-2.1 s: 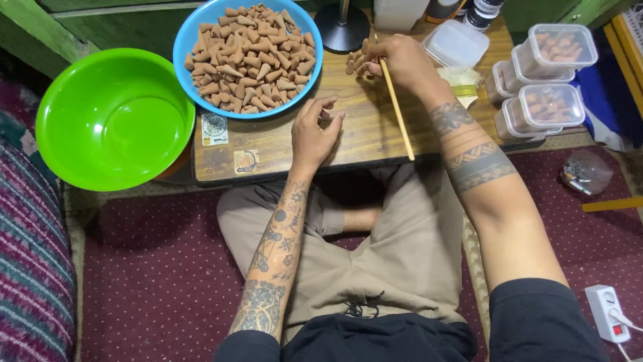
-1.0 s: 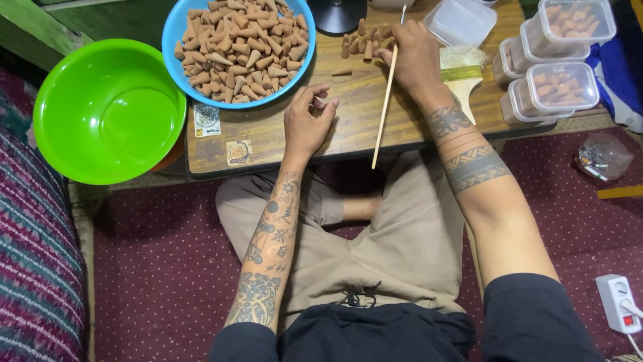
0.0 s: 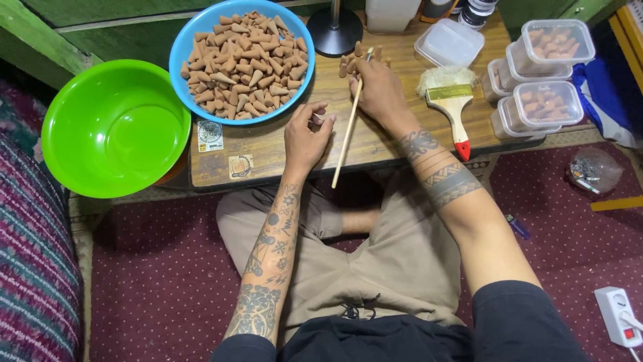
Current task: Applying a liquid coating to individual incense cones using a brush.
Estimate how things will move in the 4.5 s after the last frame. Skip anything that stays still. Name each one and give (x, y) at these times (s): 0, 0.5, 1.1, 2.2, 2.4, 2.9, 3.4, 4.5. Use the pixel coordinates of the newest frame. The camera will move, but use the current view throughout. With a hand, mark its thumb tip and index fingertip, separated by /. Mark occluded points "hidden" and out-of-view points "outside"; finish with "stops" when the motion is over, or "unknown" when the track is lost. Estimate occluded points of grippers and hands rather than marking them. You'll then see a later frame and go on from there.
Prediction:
thin long-handled wooden brush: (351, 119) (380, 102) (366, 105) (362, 118) (362, 120) (364, 111) (332, 131) (273, 109)
left hand: (332, 118)/(328, 106) (332, 117)/(329, 105) (332, 118)/(329, 104) (333, 118)/(330, 106) (333, 118)/(329, 107) (333, 117)/(329, 108) (271, 108)/(254, 104) (248, 122)/(240, 120)
right hand: (351, 78)/(352, 74) (384, 63)/(389, 67) (360, 73)/(369, 58) (348, 87)/(349, 70) (349, 85)/(350, 74) (351, 78)/(356, 72) (308, 80)/(313, 78) (255, 66)/(259, 65)

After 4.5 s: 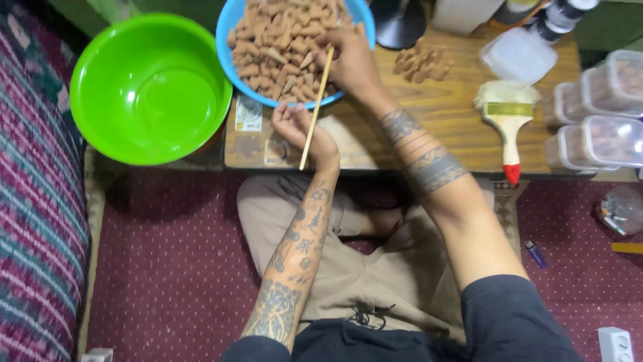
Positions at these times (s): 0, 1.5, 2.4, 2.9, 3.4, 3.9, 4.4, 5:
thin long-handled wooden brush: (320, 97) (467, 156) (490, 140) (475, 133) (477, 132) (470, 132) (474, 129) (476, 139)
brown incense cone: hidden (374, 103) (383, 111) (381, 116) (381, 120) (388, 116) stops
left hand: (294, 108)/(285, 103) (379, 111)/(373, 90) (383, 116)/(384, 100) (381, 120)/(383, 104) (385, 123)/(385, 108) (390, 124)/(389, 108) stops
right hand: (311, 47)/(314, 47) (421, 102)/(406, 86) (410, 121)/(408, 115) (403, 124)/(402, 117) (400, 123)/(399, 115) (401, 117)/(400, 108) (404, 115)/(404, 109) (408, 113)/(407, 106)

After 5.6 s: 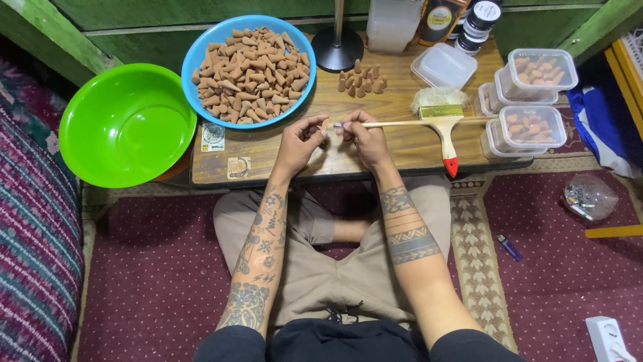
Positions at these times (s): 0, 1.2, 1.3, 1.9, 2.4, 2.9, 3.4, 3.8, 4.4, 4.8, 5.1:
thin long-handled wooden brush: (410, 123) (413, 120) (409, 139) (406, 123) (412, 138) (412, 129) (404, 125) (410, 137) (411, 130) (410, 130) (411, 140)

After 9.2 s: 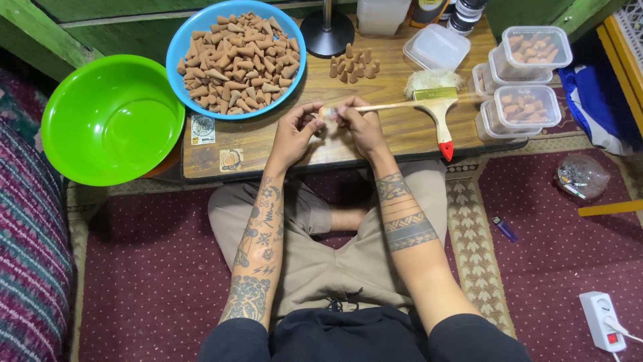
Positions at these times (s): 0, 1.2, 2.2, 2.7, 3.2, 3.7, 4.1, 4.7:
thin long-handled wooden brush: (402, 105) (403, 106) (404, 107) (402, 109) (403, 113) (406, 122) (401, 103) (408, 121)
right hand: (340, 109)/(338, 107) (336, 109)/(333, 105) (337, 109)/(332, 106) (337, 109)/(333, 104) (336, 108)/(330, 102) (340, 102)/(334, 95) (341, 112)/(337, 107) (340, 104)/(334, 97)

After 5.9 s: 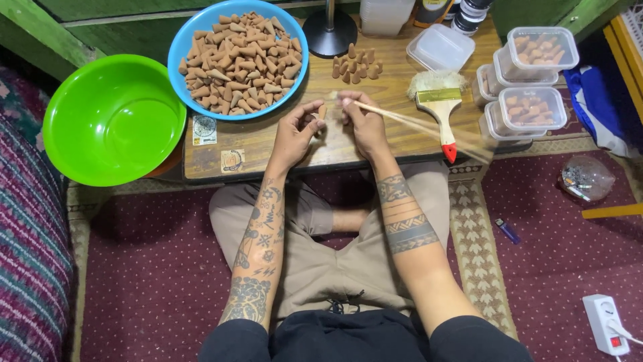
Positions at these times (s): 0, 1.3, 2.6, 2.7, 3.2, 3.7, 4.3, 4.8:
thin long-handled wooden brush: (409, 123) (407, 112) (401, 101) (412, 123) (413, 120) (411, 118) stops

